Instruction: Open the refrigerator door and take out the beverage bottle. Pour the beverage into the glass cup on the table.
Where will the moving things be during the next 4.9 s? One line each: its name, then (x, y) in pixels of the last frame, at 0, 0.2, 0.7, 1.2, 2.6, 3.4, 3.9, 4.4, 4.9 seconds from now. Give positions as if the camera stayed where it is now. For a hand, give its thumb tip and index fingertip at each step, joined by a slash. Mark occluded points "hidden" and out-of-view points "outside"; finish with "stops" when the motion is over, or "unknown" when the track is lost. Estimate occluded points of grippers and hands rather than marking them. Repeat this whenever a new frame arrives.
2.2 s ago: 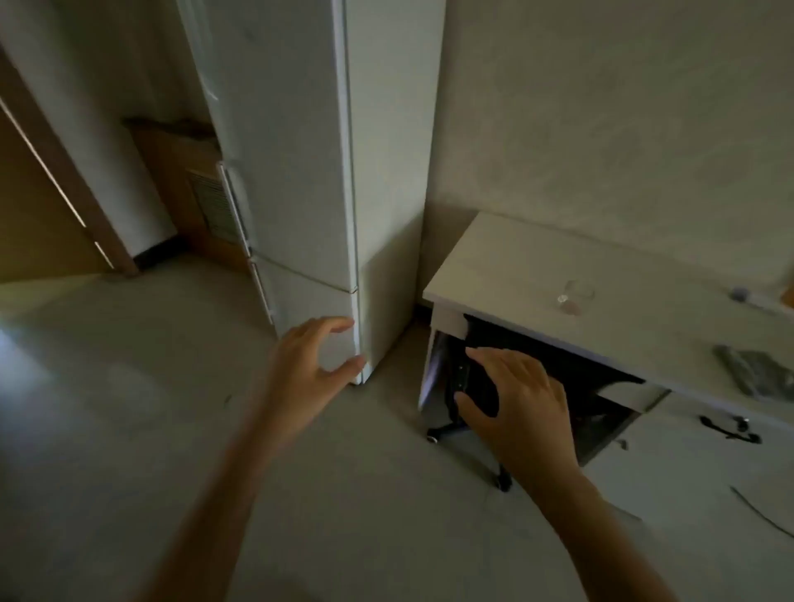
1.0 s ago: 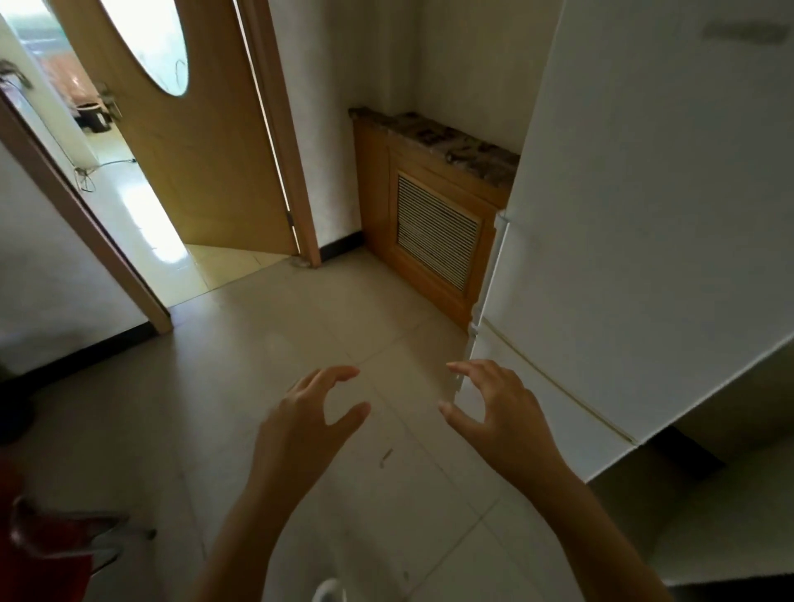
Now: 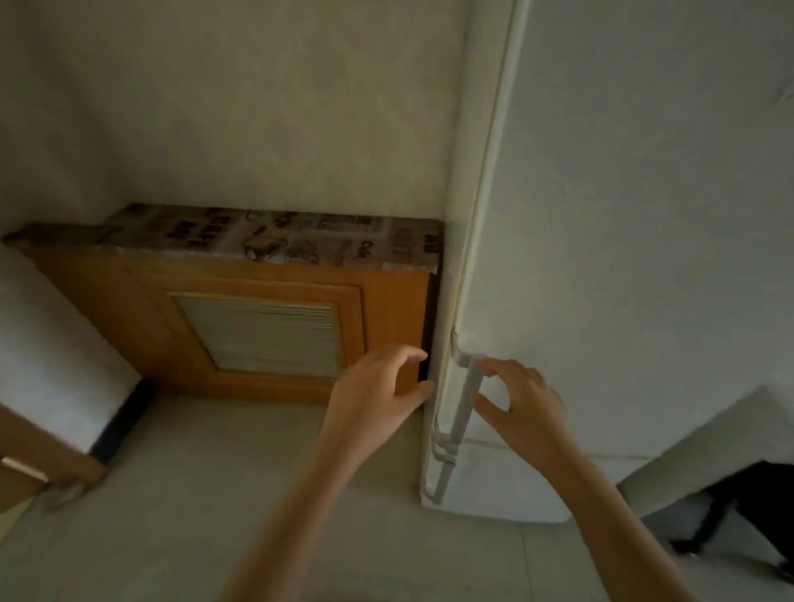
white upper refrigerator door: (620, 236) (620, 236) (648, 235) (635, 250) outside outside outside stops
left hand: (436, 381)/(429, 349) (452, 324)/(449, 294) (467, 250)/(472, 236) (477, 235)/(473, 227) outside outside outside unknown
right hand: (472, 391)/(476, 361) (468, 362)/(479, 333) (442, 339)/(458, 341) (462, 342)/(456, 352) outside outside outside outside unknown

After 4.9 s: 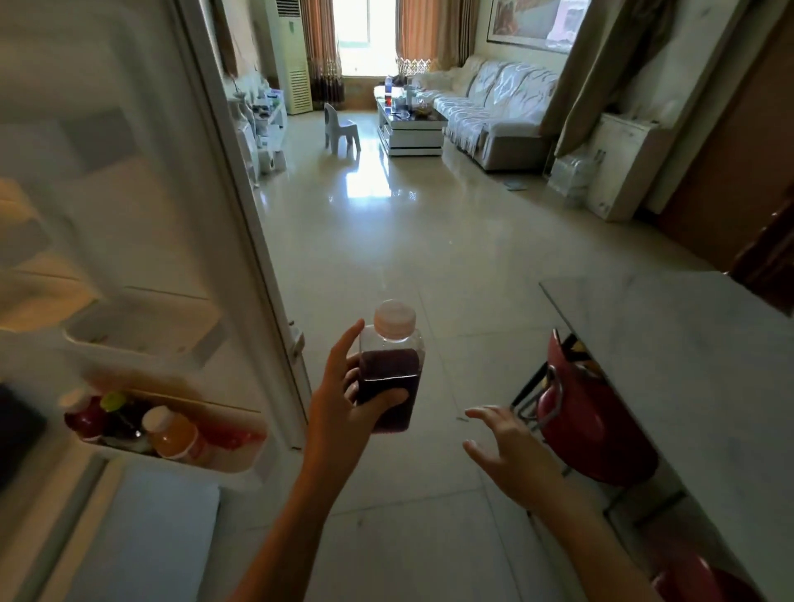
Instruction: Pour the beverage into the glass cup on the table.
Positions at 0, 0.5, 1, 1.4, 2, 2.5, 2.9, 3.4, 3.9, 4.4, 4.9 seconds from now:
clear square bottle of dark red drink: (390, 375) (413, 289) (403, 234) (382, 207) (300, 176) (245, 170) (200, 180) (155, 191) (145, 189) stops
white bottle cap: (395, 319) (416, 247) (402, 203) (378, 181) (292, 154) (232, 150) (184, 159) (140, 171) (123, 166) stops
left hand: (399, 397)/(362, 327) (420, 315)/(392, 264) (408, 253)/(382, 220) (390, 223)/(362, 195) (308, 185)/(280, 166) (254, 170)/(223, 157) (210, 174)/(179, 166) (165, 190)/(131, 175) (154, 184)/(121, 169) (155, 182)/(124, 169) (157, 182)/(127, 166)
right hand: (464, 439)/(465, 407) (460, 346)/(460, 332) (434, 270)/(433, 264) (411, 230)/(406, 228) (334, 185)/(330, 185) (268, 170)/(263, 172) (216, 174)/(212, 177) (145, 161)/(132, 156) (116, 167)/(119, 170) (128, 164)/(120, 166) (121, 165)/(110, 168)

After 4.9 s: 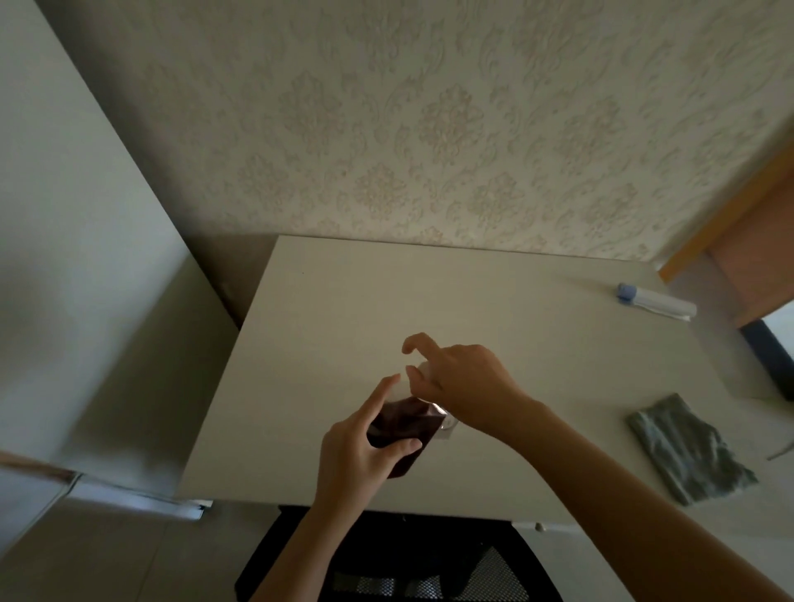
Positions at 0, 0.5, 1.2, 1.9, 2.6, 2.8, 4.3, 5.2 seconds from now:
clear square bottle of dark red drink: (404, 427) (398, 436) (391, 435) (380, 417) (376, 415) (375, 411) (359, 381) (368, 396)
white bottle cap: (427, 375) (422, 389) (416, 384) (478, 399) (473, 416) hidden hidden hidden
small clear glass cup: (445, 423) (445, 423) (445, 423) (445, 423) (445, 423) (437, 410) (434, 373) (432, 382)
left hand: (425, 446)/(402, 379) (414, 454)/(395, 384) (403, 452)/(379, 384) (392, 439)/(370, 378) (385, 436)/(363, 377) (383, 433)/(363, 371) (370, 371)/(398, 320) (378, 410)/(350, 356)
right hand: (407, 363)/(407, 341) (406, 400)/(383, 361) (411, 397)/(381, 354) (472, 403)/(478, 397) (442, 446)/(459, 389) (425, 438)/(436, 381) (425, 404)/(433, 346) (409, 400)/(434, 354)

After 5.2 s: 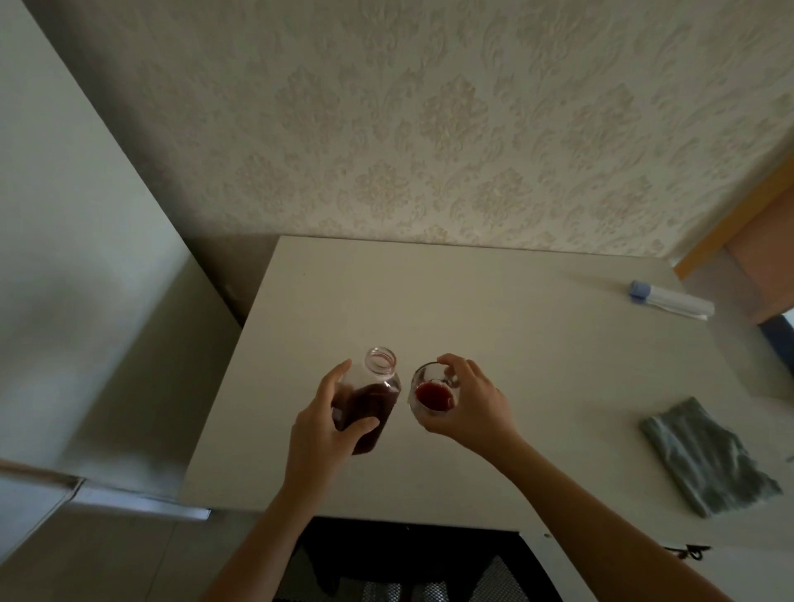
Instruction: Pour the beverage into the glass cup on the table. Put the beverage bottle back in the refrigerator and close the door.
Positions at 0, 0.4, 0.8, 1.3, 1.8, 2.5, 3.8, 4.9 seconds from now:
clear square bottle of dark red drink: (367, 406) (367, 414) (376, 407) (382, 411) (402, 400) (417, 418) stops
white bottle cap: hidden hidden hidden (478, 428) (448, 340) (453, 366) (465, 356) (463, 362)
small clear glass cup: (434, 390) (432, 412) (436, 418) (444, 421) stops
left hand: (378, 420)/(348, 364) (374, 435)/(353, 384) (382, 429)/(358, 379) (390, 434)/(366, 383) (410, 422)/(390, 364) (428, 440)/(416, 356) (445, 434)/(427, 363) (451, 440)/(427, 370)
right hand: (410, 410)/(436, 360) (412, 431)/(435, 386) (420, 457)/(442, 383) (477, 429)/(473, 417) (442, 351)/(452, 335) (457, 386)/(426, 348) (451, 352)/(442, 341) (454, 344)/(449, 351)

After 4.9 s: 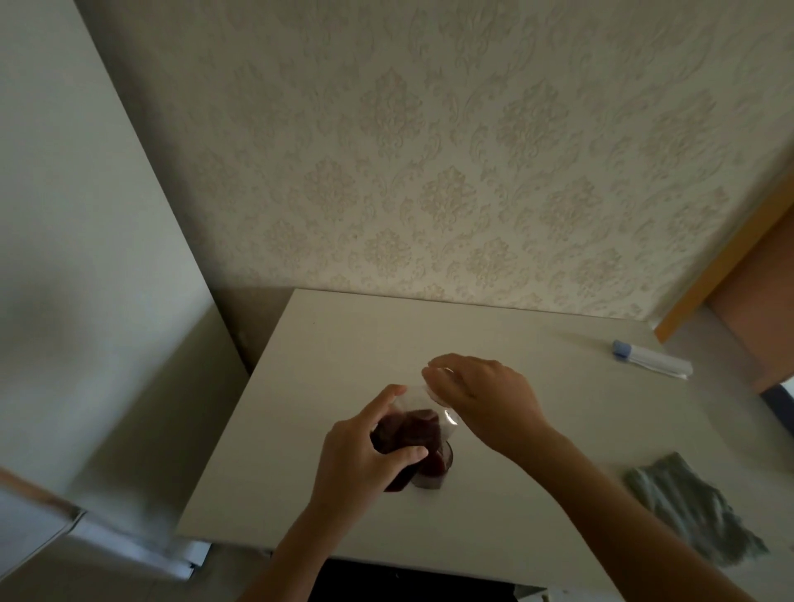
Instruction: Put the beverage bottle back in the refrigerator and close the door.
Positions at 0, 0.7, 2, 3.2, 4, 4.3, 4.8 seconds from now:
clear square bottle of dark red drink: (407, 437) (268, 507) hidden hidden outside outside outside
white bottle cap: (442, 386) (265, 444) hidden hidden outside outside outside
left hand: (431, 454)/(414, 393) (281, 530)/(235, 476) unknown
right hand: (434, 369)/(432, 379) (343, 468)/(337, 436) unknown

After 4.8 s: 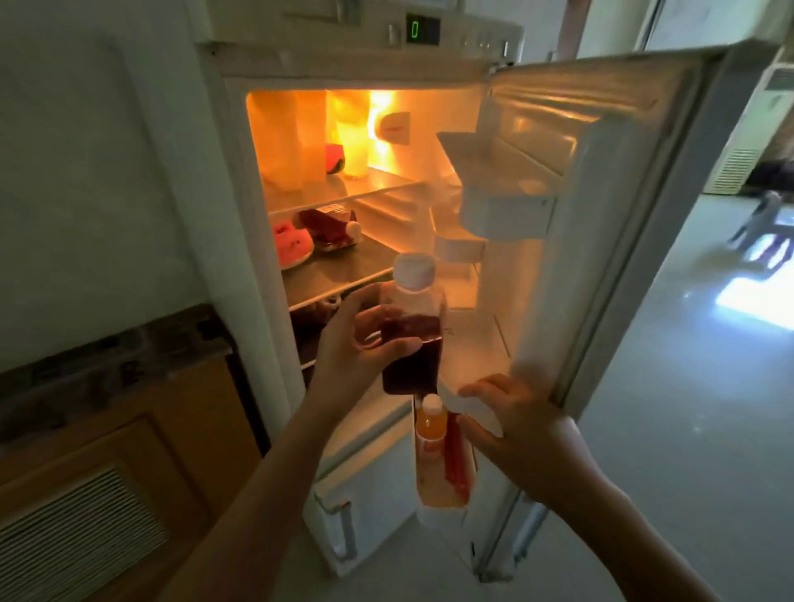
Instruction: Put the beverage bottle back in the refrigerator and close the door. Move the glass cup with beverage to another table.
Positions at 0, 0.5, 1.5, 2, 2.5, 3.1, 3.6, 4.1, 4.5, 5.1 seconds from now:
white upper refrigerator door: (571, 285) (571, 285) (550, 285) (525, 289) (420, 281) (378, 249) (368, 255) stops
clear square bottle of dark red drink: (411, 335) (463, 309) (453, 315) (453, 315) hidden hidden hidden hidden hidden hidden
white bottle cap: (413, 271) (474, 252) (474, 264) (474, 264) hidden hidden hidden hidden hidden hidden
left hand: (416, 345)/(395, 288) (464, 310)/(456, 261) (534, 332)/(523, 274) (568, 349)/(521, 266) (385, 302)/(352, 241) (281, 278)/(245, 229) (280, 279)/(246, 239) (427, 383)/(425, 354) (563, 402)/(559, 359) (622, 338)/(615, 317)
right hand: (456, 421)/(458, 397) (466, 396)/(476, 378) (529, 431)/(538, 430) (506, 455)/(562, 384) (387, 462)/(395, 393) (308, 398)/(304, 388) (326, 397)/(325, 380) (516, 440)/(514, 415) (664, 453)/(662, 432) (713, 358)/(714, 351)

